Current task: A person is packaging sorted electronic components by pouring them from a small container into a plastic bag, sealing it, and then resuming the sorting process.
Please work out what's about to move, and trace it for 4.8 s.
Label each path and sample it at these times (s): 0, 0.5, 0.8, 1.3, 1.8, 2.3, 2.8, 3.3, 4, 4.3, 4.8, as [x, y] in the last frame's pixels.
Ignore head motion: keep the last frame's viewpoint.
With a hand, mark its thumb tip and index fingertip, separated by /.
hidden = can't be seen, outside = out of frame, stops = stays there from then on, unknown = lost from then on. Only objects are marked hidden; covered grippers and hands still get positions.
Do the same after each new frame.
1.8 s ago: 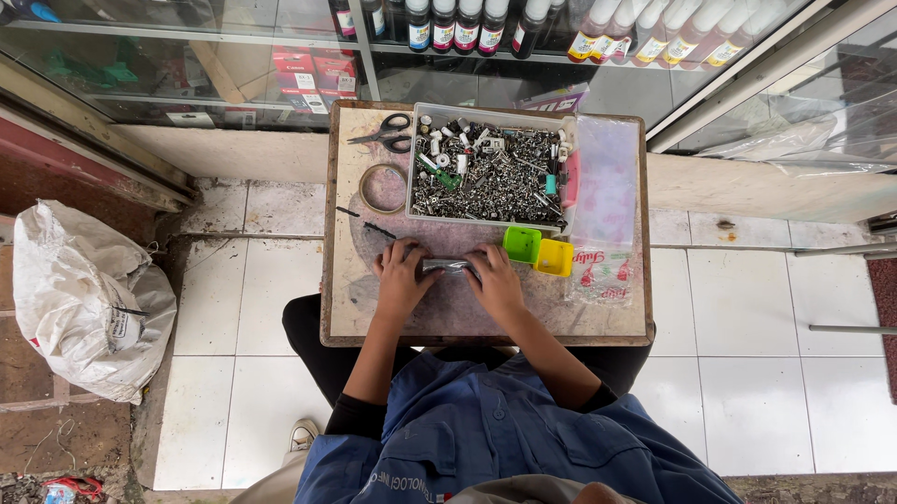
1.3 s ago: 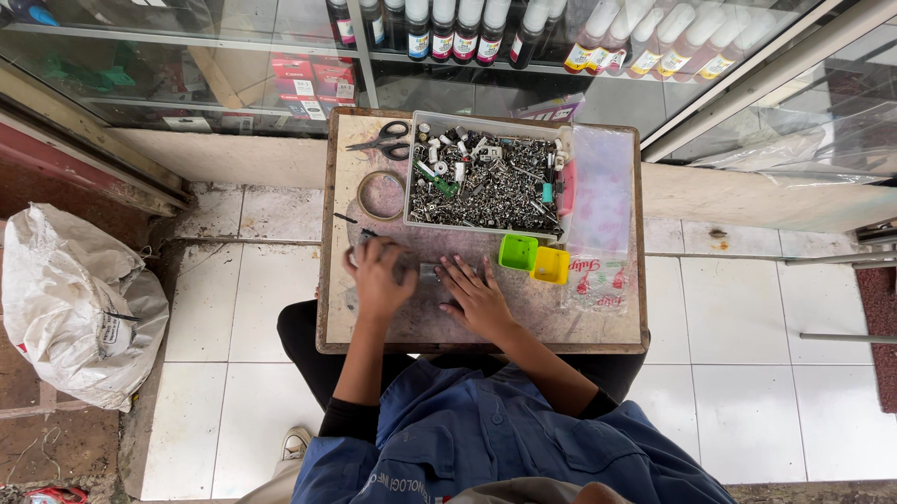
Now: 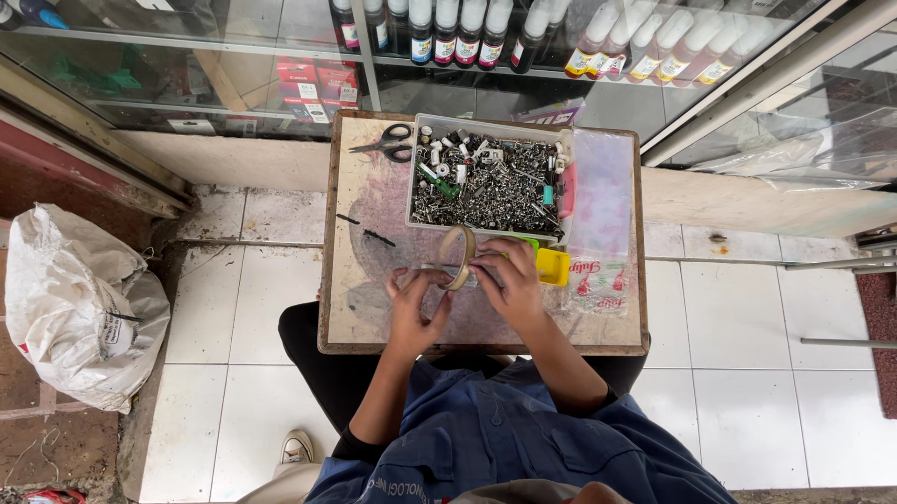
roll of clear tape: [457, 258] [454, 289] [460, 294] [456, 310] [447, 334] [443, 332] [405, 309] [389, 298] [425, 308] [443, 318] [460, 320]
black-handled scissors: [385, 144] [385, 144] [385, 144] [385, 144] [385, 144] [385, 144] [374, 144] [372, 150] [466, 289] [475, 293] [482, 297]
left hand: [452, 291]/[451, 282] [469, 286]/[469, 266] [479, 302]/[472, 274] [477, 302]/[467, 303] [463, 306]/[464, 289] [458, 307]/[458, 288] [400, 279]/[406, 255] [385, 270]/[389, 244] [420, 278]/[428, 255] [447, 288]/[460, 267] [462, 294]/[470, 287]
right hand: [473, 262]/[472, 259] [485, 268]/[484, 266] [494, 264]/[493, 263] [481, 280]/[481, 278] [471, 283]/[471, 279] [464, 282]/[472, 261] [394, 151]/[384, 135] [389, 154]/[378, 143] [467, 318]/[455, 280] [472, 320]/[460, 283] [478, 324]/[471, 302]

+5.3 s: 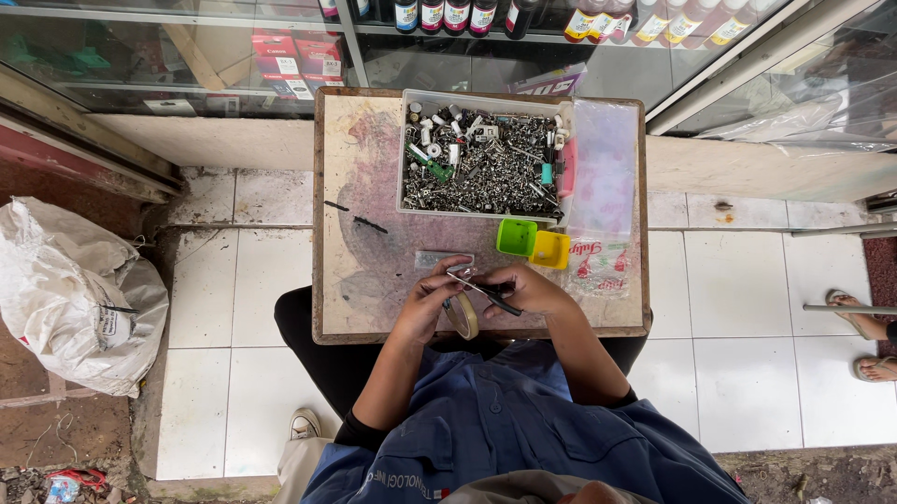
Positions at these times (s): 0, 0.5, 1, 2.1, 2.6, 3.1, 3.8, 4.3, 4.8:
small folded plastic bag of components: [442, 260] [442, 260] [442, 260] [442, 260] [449, 264] [460, 271] [466, 266] [464, 256] [462, 254]
roll of clear tape: [461, 314] [423, 306] [399, 315] [367, 267] stops
black-handled scissors: [482, 290] [498, 272] [417, 233] [427, 236] stops
left hand: [462, 286]/[470, 277] [415, 280]/[418, 250] [399, 264]/[401, 260] [410, 249]/[407, 238] [435, 271]/[431, 256] [451, 279]/[449, 260] [456, 280]/[456, 267] [460, 272]/[457, 260] [459, 268]/[459, 258]
right hand: [476, 319]/[474, 299] [492, 289]/[480, 245] [428, 245]/[425, 229] [468, 254]/[465, 232] [456, 270]/[457, 236] [470, 279]/[468, 246] [475, 276]/[492, 225] [470, 267]/[491, 221] [485, 257]/[509, 216]

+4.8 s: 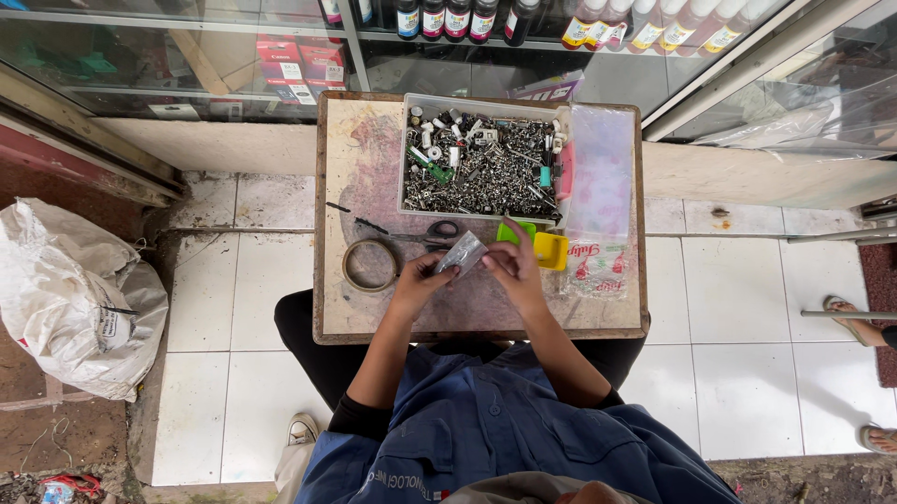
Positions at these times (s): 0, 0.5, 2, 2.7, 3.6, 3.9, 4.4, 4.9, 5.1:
left hand: [459, 269]/[459, 260] [459, 276]/[460, 267] [455, 256]/[450, 248] [454, 255]/[449, 252] [448, 254]/[448, 252] [450, 255]/[446, 247] [439, 256]/[424, 228] [465, 263]/[451, 245] [462, 264]/[449, 248]
right hand: [485, 258]/[507, 218] [472, 267]/[461, 263] [469, 263]/[487, 220] [463, 264]/[463, 260] [462, 266]/[465, 253] [458, 270]/[453, 241] [452, 264]/[446, 230] [449, 257]/[454, 242] [450, 254]/[455, 242]

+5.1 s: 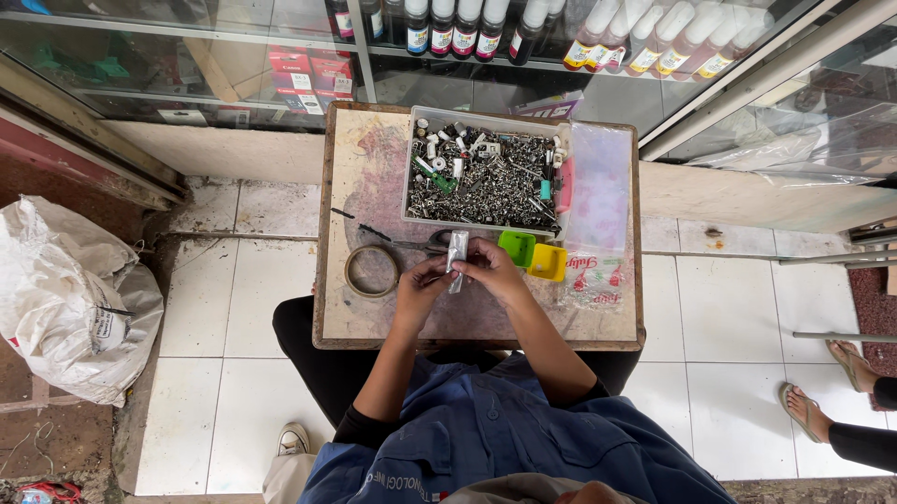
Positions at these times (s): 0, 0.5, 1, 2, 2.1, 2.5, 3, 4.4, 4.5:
small folded plastic bag of components: [457, 262] [374, 185] [374, 191] [374, 214] [375, 231] stops
roll of clear tape: [371, 272] [371, 272] [371, 272] [371, 272] [370, 276] [367, 287] stops
black-handled scissors: [430, 245] [430, 245] [430, 245] [430, 249] [432, 248] [420, 276] [410, 281] [400, 277] [400, 277]
small green plastic cup: [516, 249] [516, 249] [516, 249] [516, 249] [516, 249] [516, 249] [516, 249] [472, 259] [470, 259]
left hand: [462, 273]/[450, 258] [373, 204]/[373, 191] [395, 218]/[379, 189] [392, 241]/[381, 214] [387, 249]/[365, 225] [393, 303]/[359, 264] [434, 315]/[421, 284] [466, 286]/[453, 243] [464, 285]/[451, 243]
right hand: [451, 263]/[457, 251] [484, 270]/[477, 266] [479, 276]/[472, 275] [441, 273]/[433, 247] [442, 271]/[435, 244] [418, 302]/[423, 267] [568, 267]/[565, 260] [504, 217]/[507, 210] [504, 217]/[506, 210]

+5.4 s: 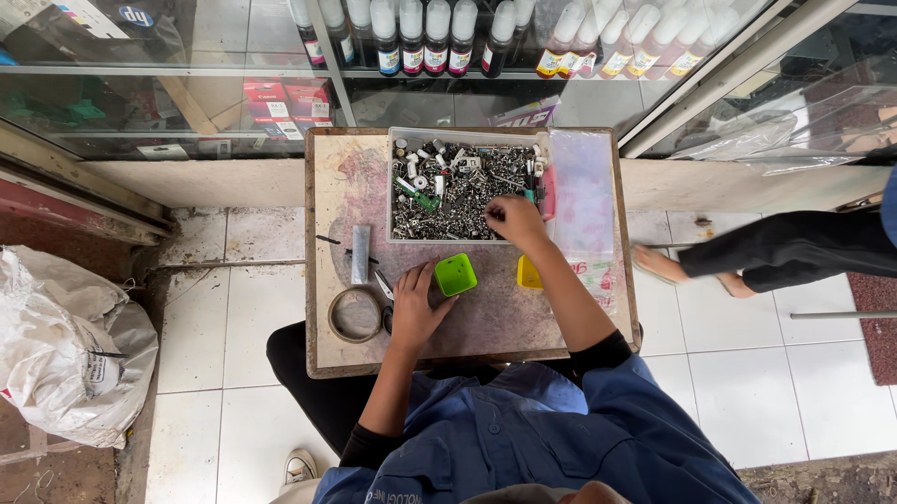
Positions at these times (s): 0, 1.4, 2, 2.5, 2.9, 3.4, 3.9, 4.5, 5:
right hand: [484, 219]/[487, 213] [462, 219]/[463, 216] [461, 218]/[458, 214] [455, 273]/[450, 266] [457, 223]/[452, 218] [458, 225]/[458, 222] [469, 219]/[469, 213] [473, 229]/[468, 224] [465, 225]/[469, 220]

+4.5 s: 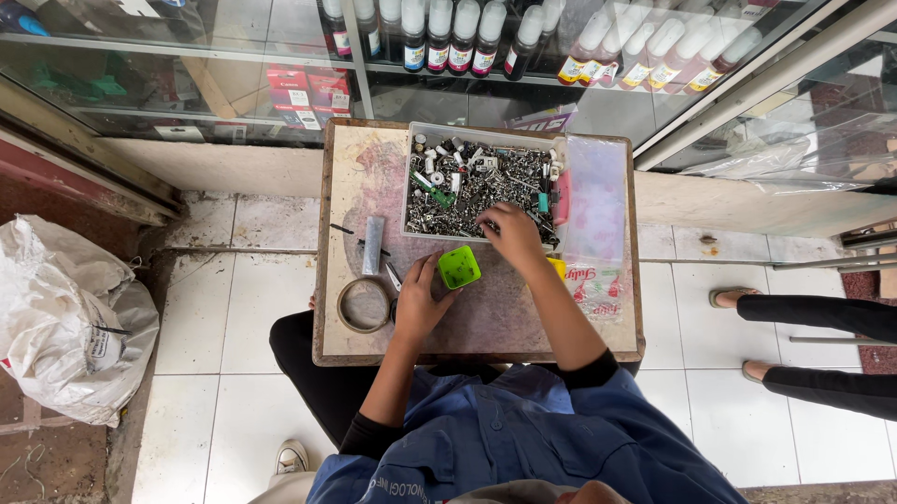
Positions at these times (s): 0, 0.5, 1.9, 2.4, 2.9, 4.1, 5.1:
right hand: [485, 228]/[481, 224] [477, 224]/[481, 220] [475, 222]/[470, 221] [479, 223]/[477, 221] [478, 251]/[473, 241] [473, 231]/[473, 226] [486, 229]/[483, 222]

